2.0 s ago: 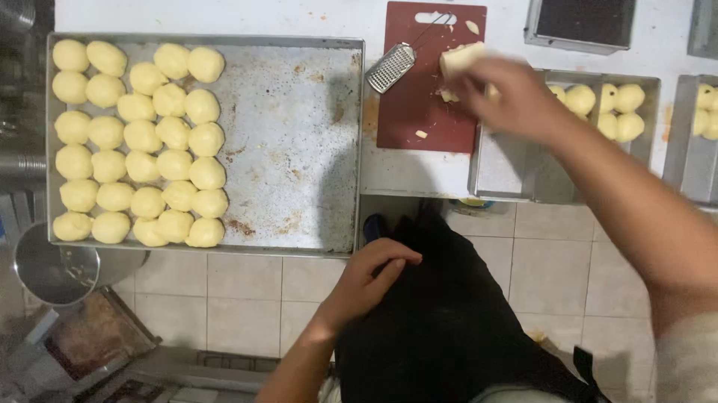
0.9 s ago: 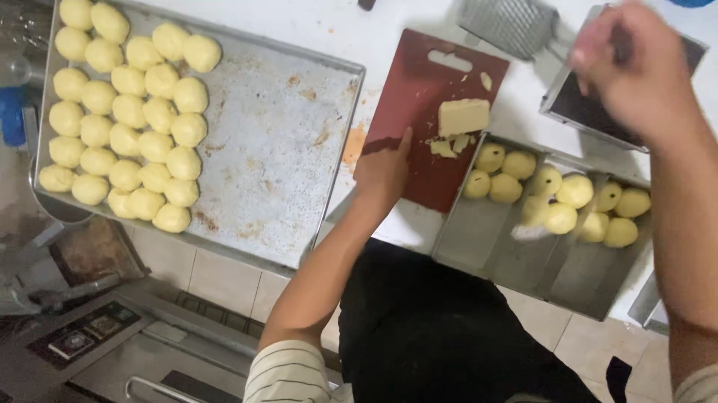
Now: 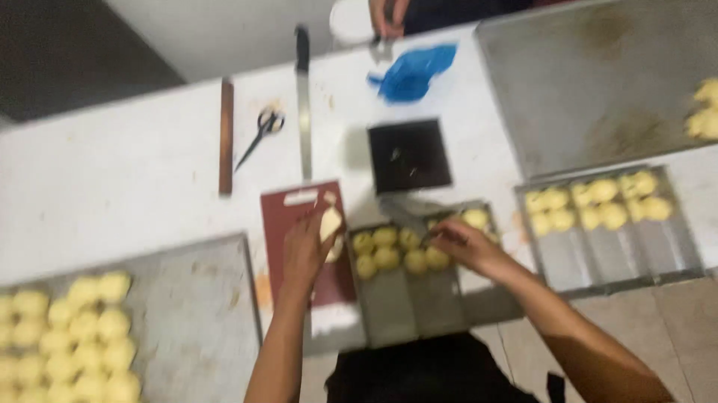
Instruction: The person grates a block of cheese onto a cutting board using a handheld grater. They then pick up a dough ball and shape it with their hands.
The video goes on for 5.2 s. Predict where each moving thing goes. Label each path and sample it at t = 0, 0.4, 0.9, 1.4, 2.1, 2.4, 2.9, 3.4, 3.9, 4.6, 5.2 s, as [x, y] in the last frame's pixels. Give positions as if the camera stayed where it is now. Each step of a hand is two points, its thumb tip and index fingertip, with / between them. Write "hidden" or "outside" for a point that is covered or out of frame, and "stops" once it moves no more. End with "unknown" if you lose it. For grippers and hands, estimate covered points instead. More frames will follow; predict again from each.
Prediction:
metal handheld grater: [406, 213] [327, 240] [292, 256] [295, 252] [291, 255] [278, 258] [286, 260] [307, 270] [289, 249] [296, 236] [289, 238]
block of cheese: [330, 224] [292, 244] [279, 270] [282, 266] [280, 264] [271, 260] [249, 273] [295, 254] [270, 248] [348, 252] [335, 253]
left hand: [338, 232]/[326, 205] [278, 246]/[281, 234] [271, 271]/[269, 256] [275, 266]/[267, 252] [275, 263]/[264, 254] [267, 263]/[259, 254] [249, 278]/[233, 258] [294, 261]/[286, 237] [255, 253]/[242, 244] [329, 266]/[304, 264] [298, 278]/[299, 273]
right hand: [436, 239]/[430, 230] [355, 263]/[349, 279] [317, 279]/[320, 291] [320, 277]/[322, 290] [315, 281]/[315, 296] [302, 279]/[297, 296] [316, 284]/[316, 289] [320, 288]/[314, 283] [311, 265]/[312, 259] [323, 255]/[332, 234] [317, 273]/[320, 243]

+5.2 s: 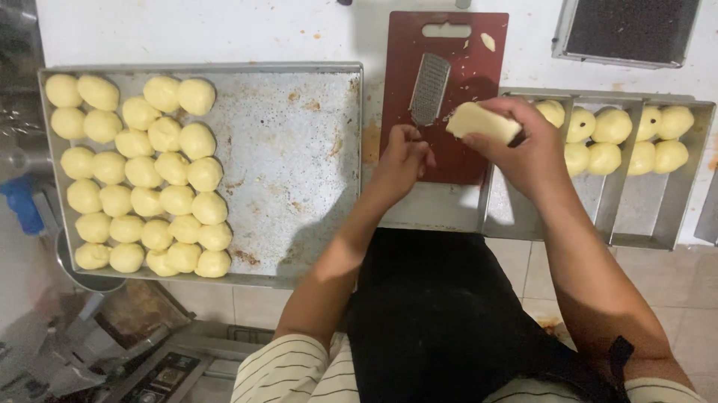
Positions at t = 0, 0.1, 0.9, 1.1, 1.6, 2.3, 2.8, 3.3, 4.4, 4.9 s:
metal handheld grater: [430, 88] [442, 95] [439, 100] [437, 101] [439, 104] [439, 99] [443, 91] [448, 93] [472, 65] [436, 90]
block of cheese: [484, 123] [473, 122] [441, 99] [435, 105] [444, 88] [438, 104] [432, 106] [444, 96] [460, 90] [433, 106]
left hand: [420, 143]/[420, 137] [424, 150]/[427, 143] [431, 146]/[442, 161] [433, 146]/[445, 159] [432, 148]/[446, 162] [438, 150]/[452, 160] [443, 148]/[453, 154] [448, 149]/[458, 154] [442, 142]/[453, 145] [439, 161]/[447, 151]
right hand: [466, 142]/[483, 105] [462, 130]/[476, 99] [439, 97]/[448, 89] [434, 107]/[444, 89] [444, 84]/[450, 67] [444, 103]/[453, 96] [432, 101]/[444, 83] [448, 93]/[462, 89] [461, 81]/[474, 66] [432, 101]/[445, 94]

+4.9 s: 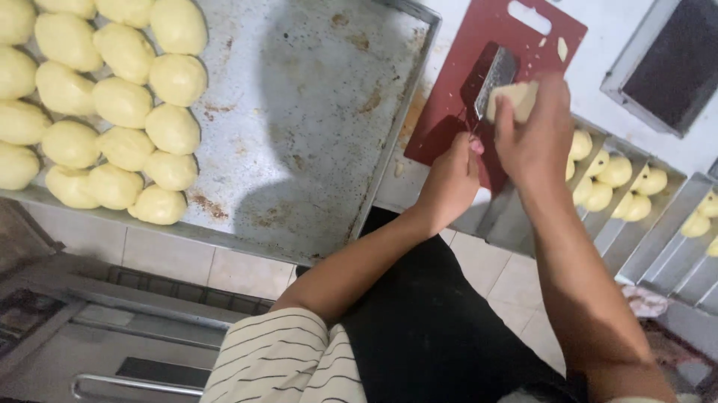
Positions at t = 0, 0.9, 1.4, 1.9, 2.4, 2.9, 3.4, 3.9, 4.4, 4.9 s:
metal handheld grater: [495, 81] [509, 89] [496, 88] [488, 87] [487, 95] [481, 100] [487, 99] [488, 100] [491, 99] [490, 108]
block of cheese: [512, 101] [559, 69] [543, 85] [542, 61] stops
small chunk of cheese: hidden [496, 107] [496, 107] [496, 107] [492, 93] [475, 107] [484, 106] [478, 114] [490, 109] [497, 100]
left hand: [469, 158]/[479, 150] [475, 164]/[486, 157] [471, 148]/[482, 155] [460, 144]/[471, 159] [471, 168]/[481, 159] [472, 172]/[480, 162] [480, 174]/[488, 165] [477, 168]/[486, 165] [479, 166]/[489, 164] [482, 172]/[487, 164]
right hand: [509, 94]/[527, 93] [537, 68]/[562, 60] [556, 66]/[558, 68] [551, 69]/[556, 59] [503, 99]/[500, 86] [492, 113]/[491, 95] [511, 109]/[500, 97] [500, 115]/[495, 103] [509, 107]/[503, 96] [517, 101]/[511, 98]

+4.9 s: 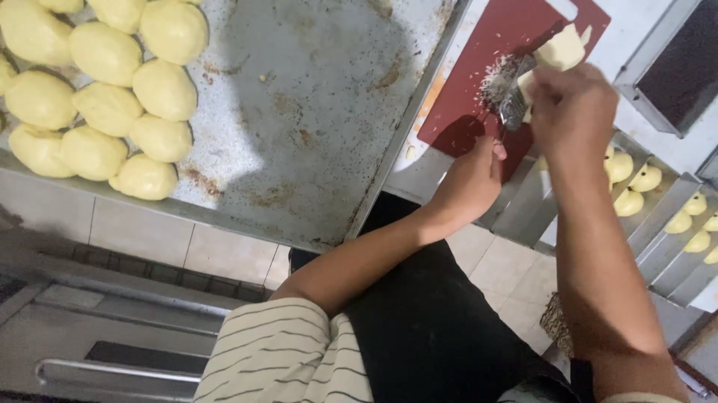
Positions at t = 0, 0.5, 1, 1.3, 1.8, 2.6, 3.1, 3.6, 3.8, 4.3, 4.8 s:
metal handheld grater: [515, 94] [518, 98] [517, 94] [518, 95] [526, 80] [552, 81] [570, 82] stops
small chunk of cheese: [527, 85] [532, 88] [532, 90] [534, 93] [535, 93] [500, 122] [508, 126] stops
left hand: [494, 161]/[500, 153] [494, 161]/[502, 155] [491, 164]/[500, 159] [495, 165]/[504, 159] [493, 149]/[502, 143] [438, 142]/[445, 140] [416, 147]/[426, 143] [449, 205]/[457, 199] [439, 227]/[448, 221] [389, 214]/[397, 209] [351, 204]/[363, 200]
right hand: [539, 89]/[533, 86] [545, 92]/[545, 94] [548, 99]/[547, 111] [550, 88]/[539, 93] [542, 97]/[542, 79] [495, 134]/[499, 121] [517, 229]/[520, 215] [534, 268]/[527, 256] [531, 279]/[522, 269] [481, 273]/[470, 260] [450, 276]/[445, 260]

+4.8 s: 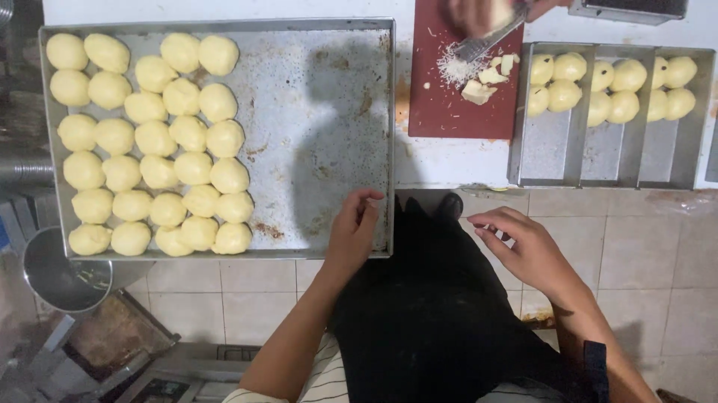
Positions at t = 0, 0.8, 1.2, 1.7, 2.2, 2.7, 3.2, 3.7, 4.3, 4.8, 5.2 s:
metal handheld grater: [487, 38] [487, 38] [487, 38] [487, 38] [487, 38] [487, 38] [487, 38] [487, 38] [487, 38] [487, 38] [443, 45]
left hand: [370, 205]/[379, 199] [377, 194]/[388, 190] [392, 196]/[404, 193] [417, 204]/[422, 204] [455, 173]/[460, 168] [492, 165]/[495, 161] [488, 172]/[492, 169] [497, 170]/[501, 163] [554, 112]/[553, 103] [549, 100]/[551, 88] [520, 111]/[525, 102]
right hand: [483, 235]/[469, 222] [497, 225]/[485, 206] [502, 205]/[497, 203] [490, 204]/[483, 194] [543, 153]/[535, 132] [582, 113]/[571, 106] [580, 117]/[565, 109] [637, 54]/[620, 44] outside outside [493, 13]/[486, 10]

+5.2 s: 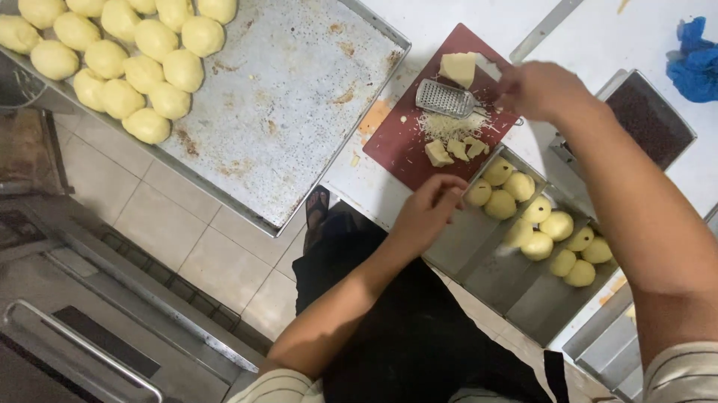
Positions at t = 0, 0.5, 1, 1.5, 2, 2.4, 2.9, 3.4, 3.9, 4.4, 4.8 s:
metal handheld grater: [445, 98] [446, 100] [446, 124] [417, 134] [430, 125] [451, 112] [440, 126] [450, 118] [452, 121] [437, 117] [460, 108]
block of cheese: [458, 68] [458, 68] [458, 68] [460, 65] [475, 82] [442, 113] [440, 121] [457, 106] [479, 93] [466, 107] [469, 112]
left hand: [456, 191]/[467, 188] [459, 175]/[464, 178] [437, 163]/[450, 176] [394, 160]/[387, 175] [400, 151]/[407, 171] [423, 149]/[426, 166] [426, 159]/[434, 177] [426, 153]/[435, 173] [431, 161]/[440, 178] [434, 156]/[441, 172] [448, 157]/[464, 165]
right hand: [497, 102]/[496, 97] [489, 129]/[491, 125] [430, 191]/[422, 194] [454, 86]/[469, 60] [478, 100]/[494, 86] [438, 123]/[454, 108] [442, 131]/[454, 127] [458, 114]/[470, 112] [487, 94]/[498, 86] [469, 115]/[496, 123] [477, 125]/[488, 114]

